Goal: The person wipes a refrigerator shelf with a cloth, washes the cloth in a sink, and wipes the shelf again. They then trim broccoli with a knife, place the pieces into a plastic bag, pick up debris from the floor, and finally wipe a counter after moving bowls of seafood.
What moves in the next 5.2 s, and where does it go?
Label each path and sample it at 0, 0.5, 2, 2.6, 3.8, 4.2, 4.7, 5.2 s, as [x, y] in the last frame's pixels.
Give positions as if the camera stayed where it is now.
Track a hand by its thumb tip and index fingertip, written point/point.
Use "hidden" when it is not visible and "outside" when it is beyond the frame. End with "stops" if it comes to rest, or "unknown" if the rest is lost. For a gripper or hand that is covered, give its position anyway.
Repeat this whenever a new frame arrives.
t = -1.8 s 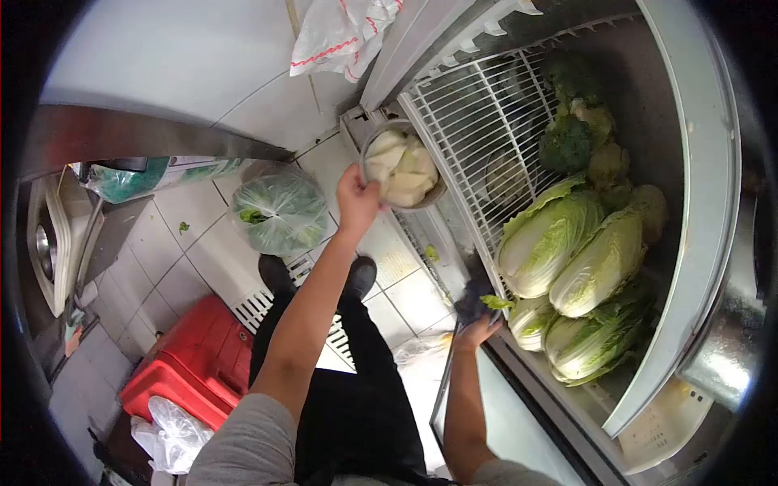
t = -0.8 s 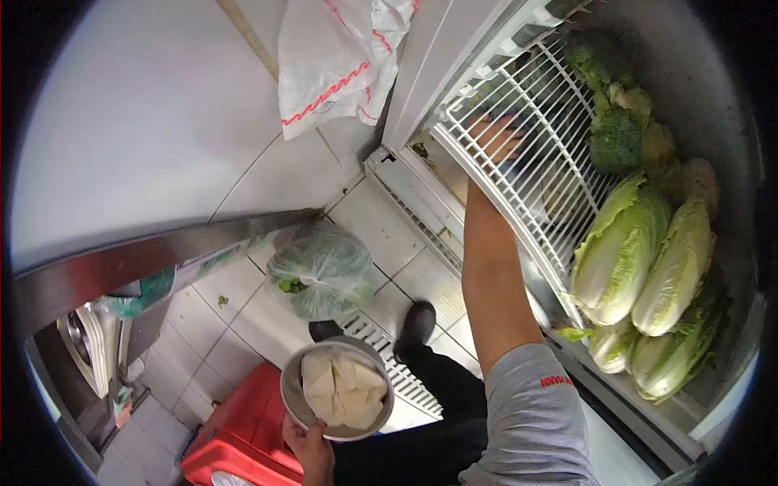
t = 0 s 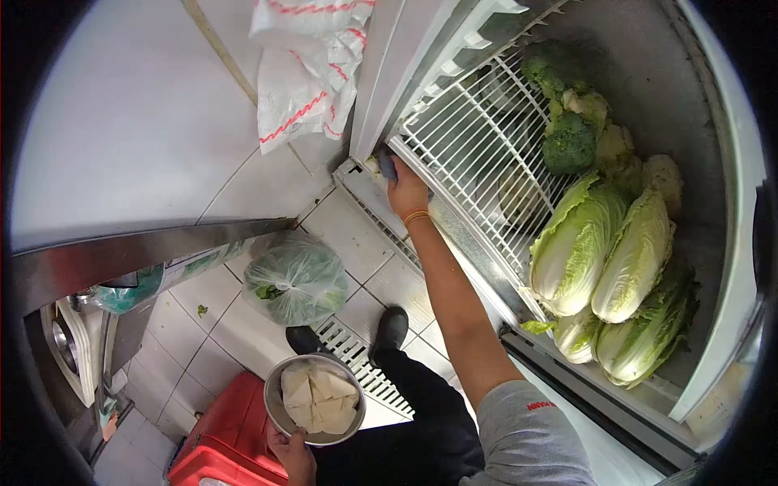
metal pot of tofu slices: [316, 399] [302, 418] [255, 333] [248, 337] [294, 286] [282, 284] [281, 284] [280, 298]
blue-gray cloth: [387, 164] [412, 224] hidden [459, 119] [533, 292] [517, 299] [481, 305] [340, 169]
left hand: [301, 431]/[284, 412] [292, 454]/[272, 436] [250, 362]/[249, 368] [243, 367]/[248, 372] [277, 310]/[273, 306] [267, 310]/[262, 307] [266, 309]/[261, 307] [266, 321]/[261, 327]
right hand: [392, 176]/[397, 154] [426, 210]/[419, 205] [436, 137]/[449, 121] [446, 147]/[456, 132] [522, 294]/[535, 291] [508, 305]/[519, 299] [471, 309]/[483, 307] [340, 186]/[345, 176]

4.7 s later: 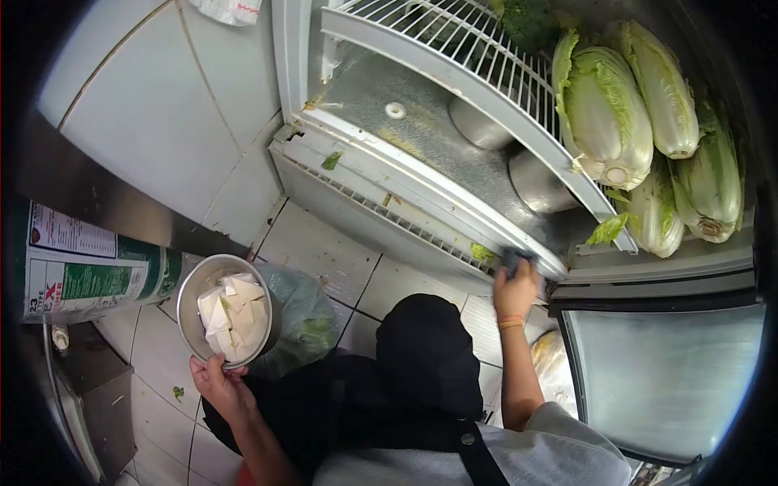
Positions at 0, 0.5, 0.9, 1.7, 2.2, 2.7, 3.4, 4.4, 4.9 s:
metal pot of tofu slices: [227, 311] [228, 330] [231, 333] [233, 319] [239, 314] [229, 354] [241, 337] [261, 329] [268, 324]
blue-gray cloth: [514, 260] [272, 124] [385, 110] [334, 102] [493, 197] [436, 151] [364, 103] [404, 153] [557, 226]
left hand: [215, 352]/[208, 351] [218, 371]/[213, 382] [220, 375]/[214, 384] [223, 362]/[216, 371] [226, 354]/[219, 360] [224, 399]/[215, 401] [232, 382]/[224, 384] [245, 369]/[236, 374] [249, 363]/[240, 361]
right hand: [505, 270]/[518, 262] [277, 147]/[280, 134] [389, 124]/[409, 99] [351, 120]/[336, 107] [500, 218]/[493, 198] [401, 61]/[406, 55] [355, 89]/[348, 76] [424, 182]/[414, 160] [561, 216]/[569, 206]

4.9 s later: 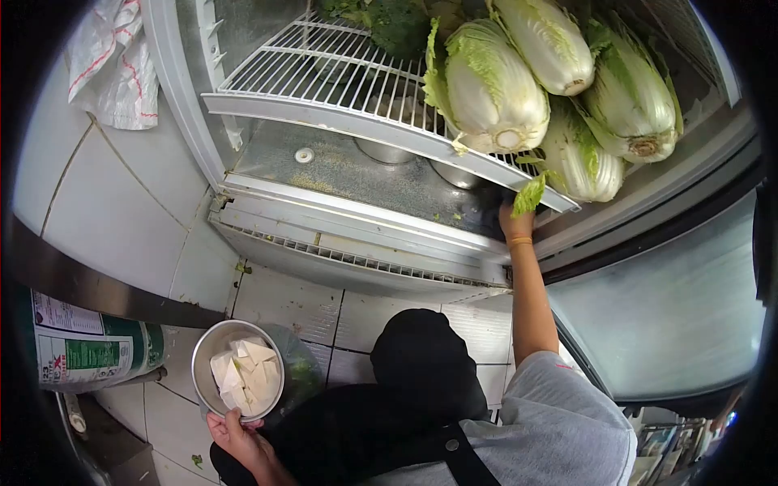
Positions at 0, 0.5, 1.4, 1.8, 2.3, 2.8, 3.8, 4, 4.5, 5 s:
metal pot of tofu slices: [239, 372] [239, 364] [206, 374] [211, 379] [231, 370] [234, 370] [281, 183] [304, 151] [251, 168] hidden
blue-gray cloth: [496, 211] [397, 177] [431, 265] [233, 216] [226, 236] [486, 272] [428, 265] [430, 268] [268, 308] hidden
left hand: [231, 409]/[223, 409] [232, 402]/[225, 404] [225, 406]/[218, 413] [228, 407]/[220, 415] [228, 402]/[223, 413] [227, 403]/[222, 411] [238, 192]/[231, 200] [280, 141]/[274, 147] [235, 246]/[262, 262] unknown
right hand: [496, 200]/[502, 188] [372, 194]/[386, 178] [454, 284]/[441, 265] [250, 236]/[230, 225] [248, 246]/[239, 239] [502, 293]/[496, 279] [440, 283]/[446, 255] [436, 287]/[448, 261] [277, 307]/[256, 279] unknown

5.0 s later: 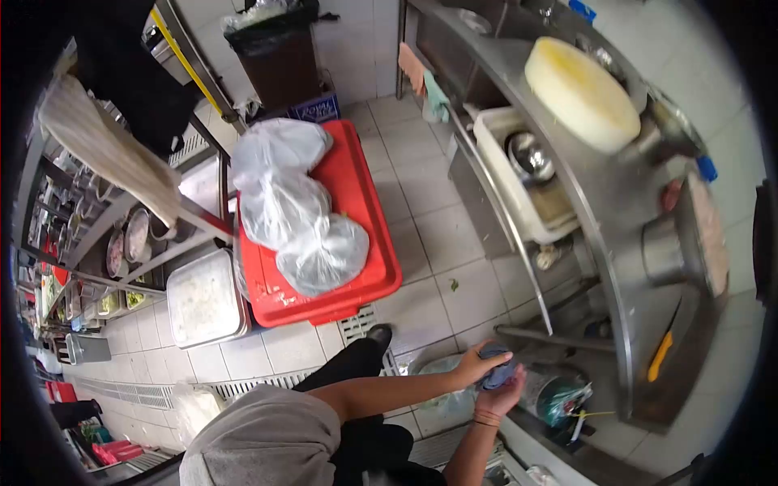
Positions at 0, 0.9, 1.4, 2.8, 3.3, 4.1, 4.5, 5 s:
blue-gray cloth: [496, 366] [525, 11] outside [534, 16] [537, 12] outside [548, 10] [541, 14]
left hand: [508, 356]/[504, 352] [539, 11]/[529, 1] outside [541, 7]/[548, 18] [546, 11]/[547, 12] outside [541, 12]/[544, 18] [545, 12]/[548, 19]
right hand: [526, 373]/[516, 357] [542, 3]/[518, 1] outside [538, 17]/[549, 27] outside/[549, 1] [558, 17]/[557, 25] [546, 1]/[549, 6] [556, 12]/[557, 17]

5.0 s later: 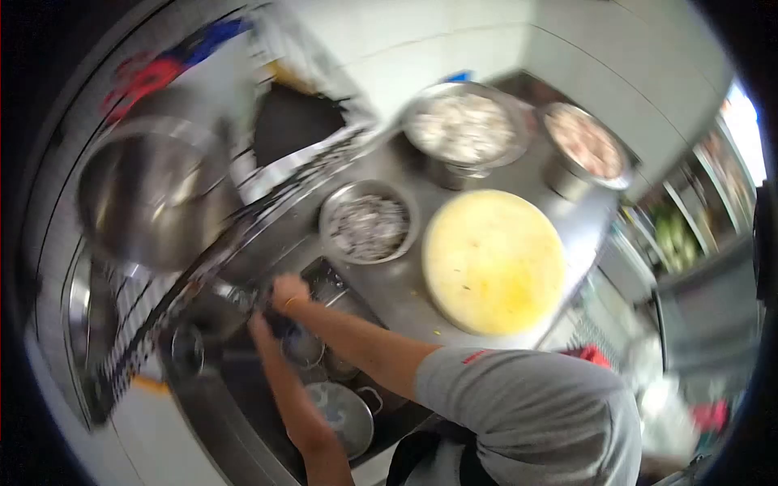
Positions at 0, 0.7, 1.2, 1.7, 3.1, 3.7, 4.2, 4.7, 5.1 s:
blue-gray cloth: [277, 316] [336, 354] [362, 374] [350, 389] [601, 291] [665, 326] [677, 295] [665, 270] [636, 255]
left hand: [260, 305]/[269, 299] [310, 333]/[299, 323] [362, 371]/[360, 357] [346, 370]/[347, 362] [606, 286]/[599, 270] [632, 237]/[630, 229] [650, 223]/[649, 220] [651, 250]/[648, 248] [637, 254]/[634, 254]
right hand: [271, 290]/[280, 288] [337, 342]/[334, 337] [366, 343]/[362, 350] [339, 400]/[330, 352] [600, 313]/[589, 288] [664, 325]/[665, 330] [676, 292]/[677, 297] [663, 271]/[665, 274] [652, 223]/[655, 215]

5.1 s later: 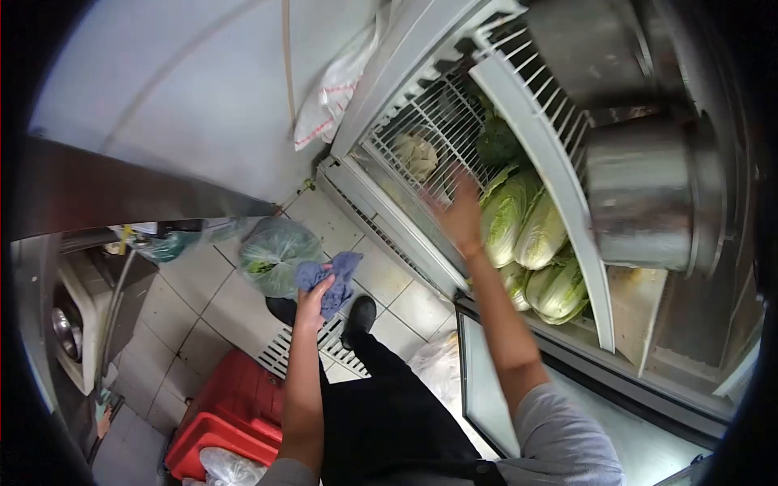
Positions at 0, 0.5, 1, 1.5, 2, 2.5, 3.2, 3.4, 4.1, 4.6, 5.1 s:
blue-gray cloth: [331, 278] [333, 328] [334, 335] [335, 341] [344, 335] stops
broccoli head: [496, 142] [493, 135] [416, 245] [429, 244] [441, 243] stops
broccoli head: hidden [484, 87] [484, 87] [484, 87] [477, 82] [475, 90] [419, 223] stops
small round lettuce head: hidden [507, 122] [507, 122] [507, 122] [507, 122] [507, 122] [507, 122] [507, 122] [503, 125] [518, 145] [507, 157]
pale leafy lettuce piece: hidden hidden [459, 119] [459, 119] [459, 119] [459, 119] [459, 119] [459, 119] [459, 119] [472, 134] [454, 139]
left hand: [330, 278]/[329, 268] [336, 323]/[333, 318] [337, 329]/[334, 324] [340, 336]/[334, 331] [349, 331]/[343, 327] [346, 328]/[340, 323] [344, 334]/[337, 329] stops
right hand: [423, 195]/[456, 166] [479, 152]/[501, 122] [411, 269]/[436, 231] [429, 261]/[422, 239] [470, 98]/[494, 67] [464, 109]/[498, 84] [406, 236]/[441, 225] [412, 231]/[450, 229] [495, 106]/[524, 95] [507, 144]/[519, 122] [485, 151]/[489, 96]

